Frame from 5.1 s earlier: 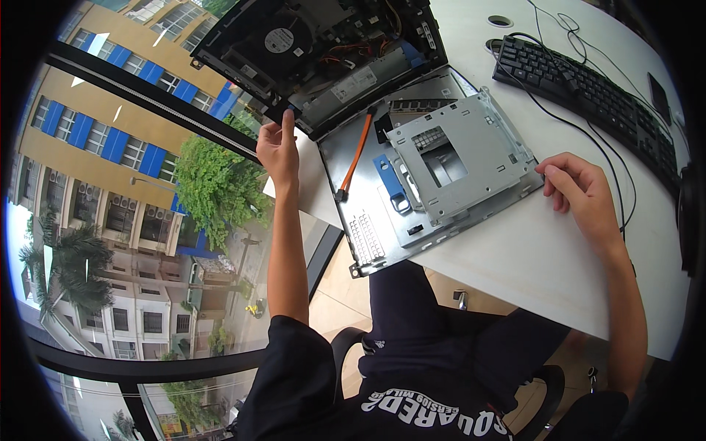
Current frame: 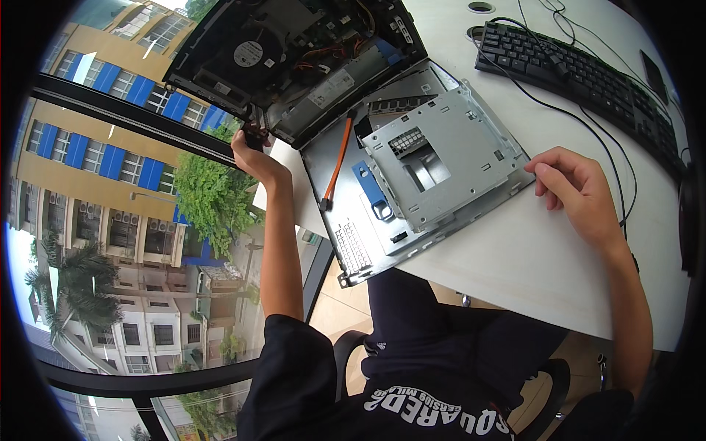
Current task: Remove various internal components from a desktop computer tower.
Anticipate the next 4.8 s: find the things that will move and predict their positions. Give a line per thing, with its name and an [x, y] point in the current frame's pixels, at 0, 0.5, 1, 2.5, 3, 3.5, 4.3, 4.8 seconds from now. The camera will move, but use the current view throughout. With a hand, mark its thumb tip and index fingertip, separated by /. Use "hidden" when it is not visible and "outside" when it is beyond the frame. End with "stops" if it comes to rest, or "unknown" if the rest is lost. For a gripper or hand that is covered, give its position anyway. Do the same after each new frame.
left hand: [233, 135]/[249, 127] [232, 136]/[246, 125] [228, 133]/[247, 137] [228, 140]/[243, 131] [234, 133]/[247, 130] [230, 134]/[248, 130] [239, 167]/[249, 165] [357, 270]/[336, 216]

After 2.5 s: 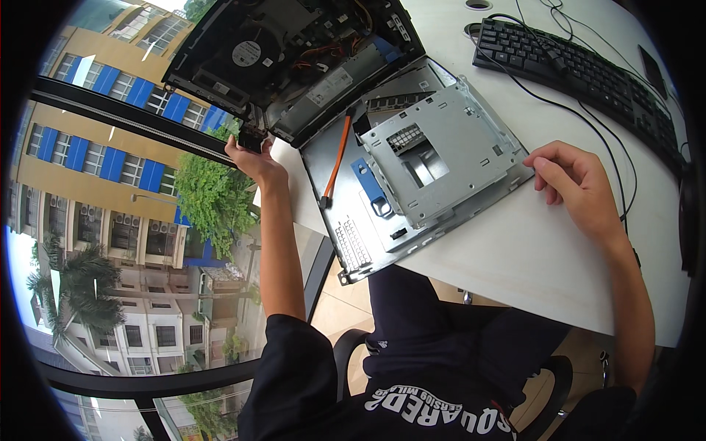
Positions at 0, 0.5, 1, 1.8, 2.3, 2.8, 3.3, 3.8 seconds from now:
left hand: [227, 140]/[242, 131] [233, 133]/[246, 130] [230, 133]/[247, 130] [239, 167]/[249, 164] [357, 267]/[335, 213] [364, 278]/[341, 215] stops

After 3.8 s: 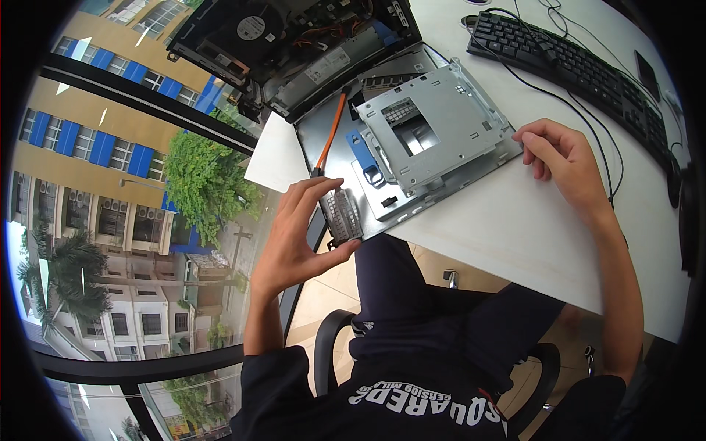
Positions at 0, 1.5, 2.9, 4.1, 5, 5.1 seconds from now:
perforated metal slot cover: [345, 213] [344, 217] [343, 218] [404, 209] [438, 177] [443, 172]
left hand: [354, 244]/[339, 185] [348, 243]/[340, 195] [341, 234]/[332, 199] [360, 218]/[342, 219] [383, 189]/[370, 161] [307, 161]/[298, 138]

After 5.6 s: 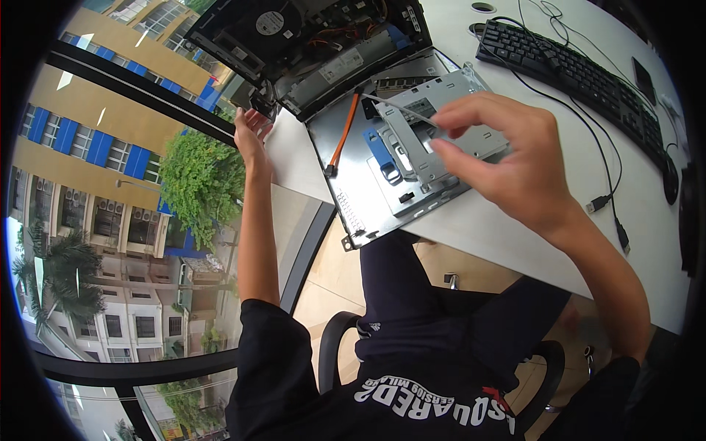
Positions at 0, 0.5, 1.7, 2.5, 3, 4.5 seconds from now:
left hand: [237, 110]/[256, 109] [241, 100]/[259, 92] [244, 92]/[266, 75] [240, 96]/[260, 78] stops
right hand: [445, 144]/[448, 127] [284, 99]/[290, 91] [271, 93]/[277, 87] [273, 94]/[276, 86] [266, 95]/[268, 91] [264, 92]/[265, 86]

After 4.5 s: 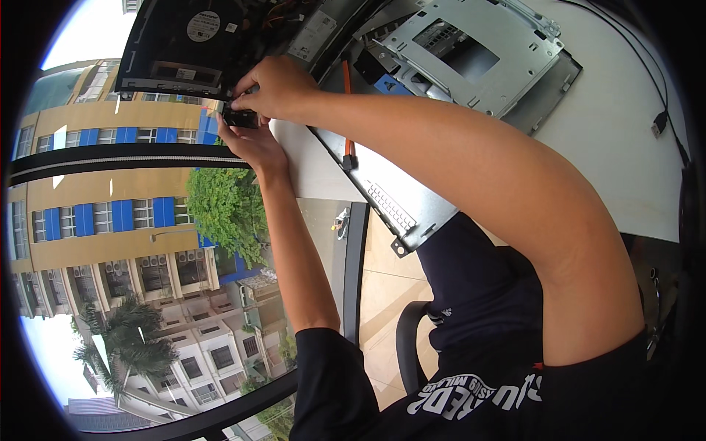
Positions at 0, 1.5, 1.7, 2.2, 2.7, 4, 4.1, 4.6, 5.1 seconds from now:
perforated metal slot cover: [390, 208] [390, 208] [390, 208] [382, 196] [373, 182] hidden hidden hidden hidden
right hand: [237, 106]/[236, 99] [250, 101]/[261, 91] [283, 163]/[294, 148] [413, 223]/[412, 209] [378, 191]/[375, 175] [266, 97]/[255, 97] [264, 96]/[254, 96] [262, 100]/[249, 85] [260, 98]/[252, 85]

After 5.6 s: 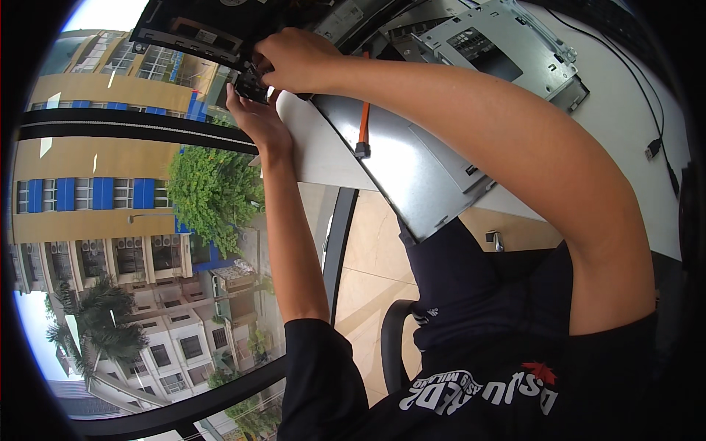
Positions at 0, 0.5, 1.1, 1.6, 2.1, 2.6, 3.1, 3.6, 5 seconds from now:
black hinged retention latch: [252, 88] [252, 88] [249, 92] [252, 90] [253, 87] [252, 79] [257, 73] [249, 82] [261, 69]
left hand: [226, 87]/[241, 66] [228, 89]/[241, 67] [225, 91]/[237, 69] [228, 95]/[243, 70] [237, 99]/[249, 75] [249, 86]/[256, 73] [268, 63]/[265, 56] [263, 70]/[262, 68] [380, 77]/[375, 61]
right hand: [264, 80]/[265, 73] [269, 79]/[266, 64] [256, 89]/[259, 77] [257, 81]/[254, 71] [268, 75]/[255, 73] [277, 85]/[258, 66] [279, 62]/[265, 53] [489, 4]/outside [560, 39]/[549, 24]

